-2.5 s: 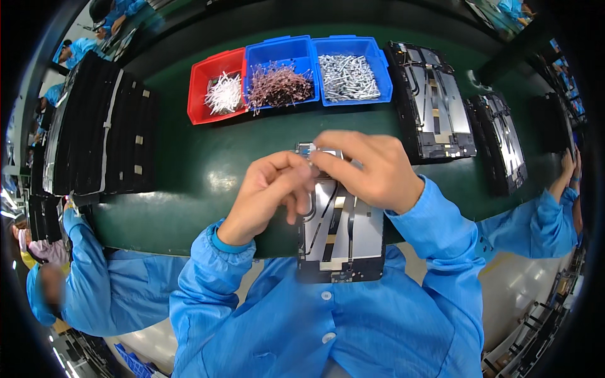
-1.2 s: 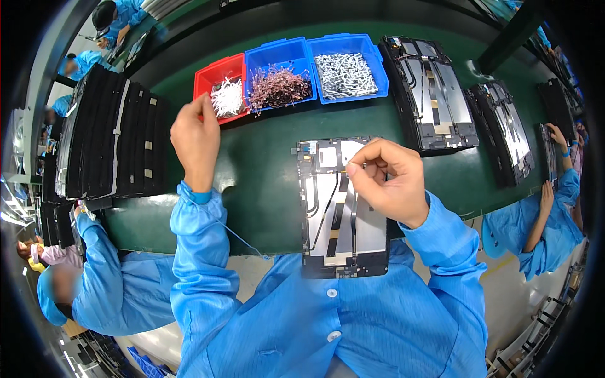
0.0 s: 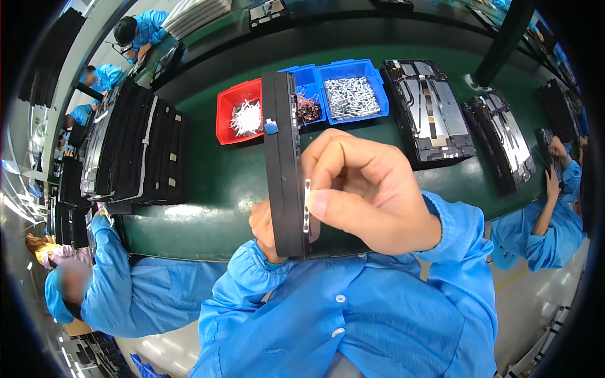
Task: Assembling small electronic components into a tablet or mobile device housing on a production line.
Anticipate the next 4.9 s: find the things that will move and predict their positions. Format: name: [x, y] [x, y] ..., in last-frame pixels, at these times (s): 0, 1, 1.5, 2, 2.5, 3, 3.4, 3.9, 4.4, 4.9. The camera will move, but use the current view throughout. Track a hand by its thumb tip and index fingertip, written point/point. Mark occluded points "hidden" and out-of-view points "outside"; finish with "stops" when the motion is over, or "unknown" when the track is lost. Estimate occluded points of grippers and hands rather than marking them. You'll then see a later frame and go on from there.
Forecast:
tablet assembly with silver back: [285, 165] [287, 164] [293, 165] [303, 167] [299, 166] [411, 119] [432, 105] stops
small white button strip: [307, 205] [308, 200] [314, 202] [325, 204] [315, 209] hidden hidden hidden hidden hidden
left hand: [306, 207]/[302, 202] [311, 203]/[306, 198] [314, 207]/[307, 198] [314, 203]/[296, 172] [316, 211]/[312, 193] [390, 138]/[376, 124] [426, 133]/[403, 114] [365, 172]/[361, 152] [344, 183]/[343, 164] [281, 239]/[201, 93]
right hand: [313, 208]/[320, 202] [313, 201]/[319, 194] [318, 197]/[327, 197] [324, 185]/[328, 176] [338, 234]/[343, 183] [463, 142]/[459, 121] [469, 117]/[467, 108] [504, 157]/[522, 120] [498, 155]/[521, 119] [515, 143]/[519, 154]

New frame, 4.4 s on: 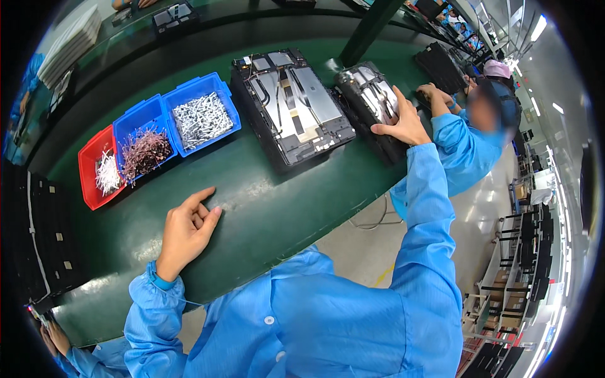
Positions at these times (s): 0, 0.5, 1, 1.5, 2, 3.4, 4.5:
tablet assembly with silver back: [373, 102] [380, 110] [383, 116] [377, 102] [381, 151] [220, 236] [220, 236]
tiny wired component: hidden hidden hidden hidden hidden [142, 132] [177, 227]
left hand: [217, 213]/[211, 192] [157, 328]/[25, 213] unknown
right hand: [376, 128]/[397, 88] [393, 110]/[400, 119] [400, 120]/[399, 131] [409, 130]/[403, 126] [421, 176]/[409, 160] [266, 214]/[271, 192] [192, 229]/[183, 222]

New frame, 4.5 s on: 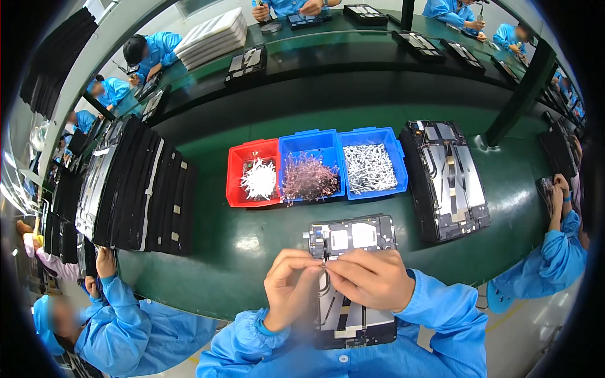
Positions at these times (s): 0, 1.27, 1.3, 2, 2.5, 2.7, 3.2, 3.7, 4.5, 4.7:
left hand: [318, 268]/[317, 263] [305, 263]/[305, 259] [306, 263]/[305, 260] [306, 263]/[304, 262] [307, 264]/[304, 261] [308, 263]/[304, 261] [314, 258]/[307, 253] [307, 255]/[299, 248] [328, 242]/[331, 232] [325, 240]/[327, 234]
right hand: [337, 272]/[335, 265] [327, 263]/[326, 259] [327, 264]/[326, 260] [325, 266]/[325, 262] [331, 266]/[330, 262] [336, 266]/[340, 263] [347, 224]/[352, 219] [371, 172]/[370, 170] [341, 248]/[338, 248] [339, 247]/[339, 244]

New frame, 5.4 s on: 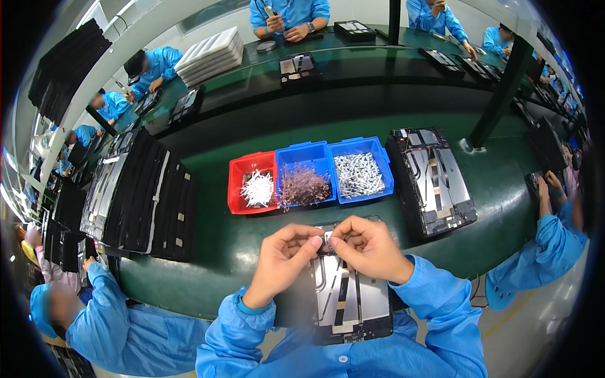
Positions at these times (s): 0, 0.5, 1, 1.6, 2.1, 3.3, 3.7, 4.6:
tablet assembly with silver back: [352, 283] [352, 283] [352, 283] [329, 281] [307, 209] [327, 209] [332, 210] [343, 213]
small white button strip: [327, 239] [337, 242] [366, 247] [383, 230] [355, 282] [354, 265] [358, 266] [370, 266]
left hand: [319, 242]/[321, 233] [271, 209]/[274, 212] [316, 282]/[300, 283] [313, 286]/[315, 271] [326, 247]/[313, 222] [328, 245]/[316, 206] [325, 245]/[327, 210] [335, 248]/[323, 207]
right hand: [334, 245]/[335, 241] [343, 246]/[343, 241] [366, 247]/[368, 244] [391, 228]/[390, 227] [363, 281]/[364, 276] [357, 268]/[363, 264] [362, 267]/[369, 264] [370, 270]/[377, 239]

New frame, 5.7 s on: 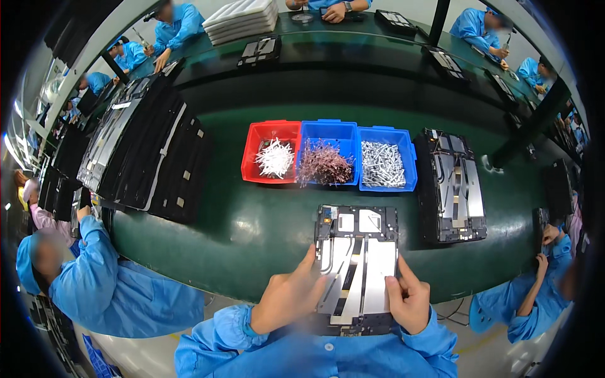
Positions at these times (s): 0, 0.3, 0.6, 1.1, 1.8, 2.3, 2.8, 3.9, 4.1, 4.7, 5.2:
tablet assembly with silver back: [356, 269] [355, 271] [398, 250] [474, 197] [459, 183] stops
tiny wired component: hidden hidden hidden hidden [317, 141] [347, 256] [322, 260] [316, 243] stops
left hand: [322, 281]/[311, 244] [324, 288]/[309, 250] [340, 247]/[342, 219] [334, 169]/[330, 162] [314, 146]/[312, 143] [339, 259]/[341, 252] [315, 263]/[316, 253] [309, 245]/[306, 244] stops
right hand: [390, 281]/[401, 255] [387, 284]/[401, 258] [440, 266]/[447, 238] [504, 207]/[502, 189] [487, 184]/[486, 172] [362, 270]/[365, 244] [333, 266]/[335, 259] [327, 251]/[328, 245] [326, 251]/[328, 244] [324, 251]/[329, 246] [328, 253]/[333, 248]

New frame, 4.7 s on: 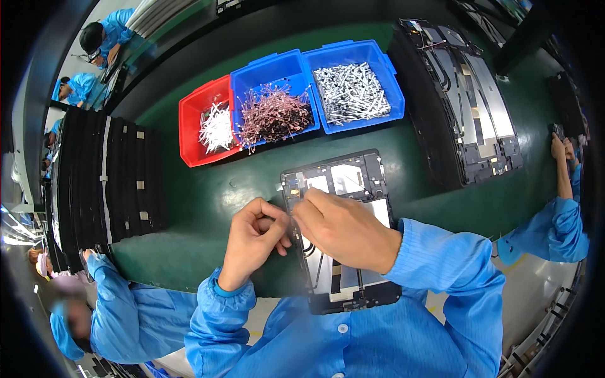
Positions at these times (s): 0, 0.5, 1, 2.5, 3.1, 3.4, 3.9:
tablet assembly with silver back: [342, 233] [342, 233] [342, 233] [342, 233] [342, 233] [342, 233] [319, 246]
small white button strip: hidden hidden hidden [309, 214] [330, 223] [351, 214] [363, 218]
left hand: [287, 218]/[282, 219] [288, 220]/[283, 217] [296, 213]/[289, 210] [302, 216]/[300, 208] [206, 150]/[203, 143] [297, 256]/[283, 226] [311, 262]/[308, 236]
right hand: [305, 223]/[309, 216] [311, 224]/[314, 217] [321, 173]/[321, 168] [319, 220]/[317, 215] [337, 225]/[338, 219] [353, 215]/[356, 215] [368, 220]/[370, 216]

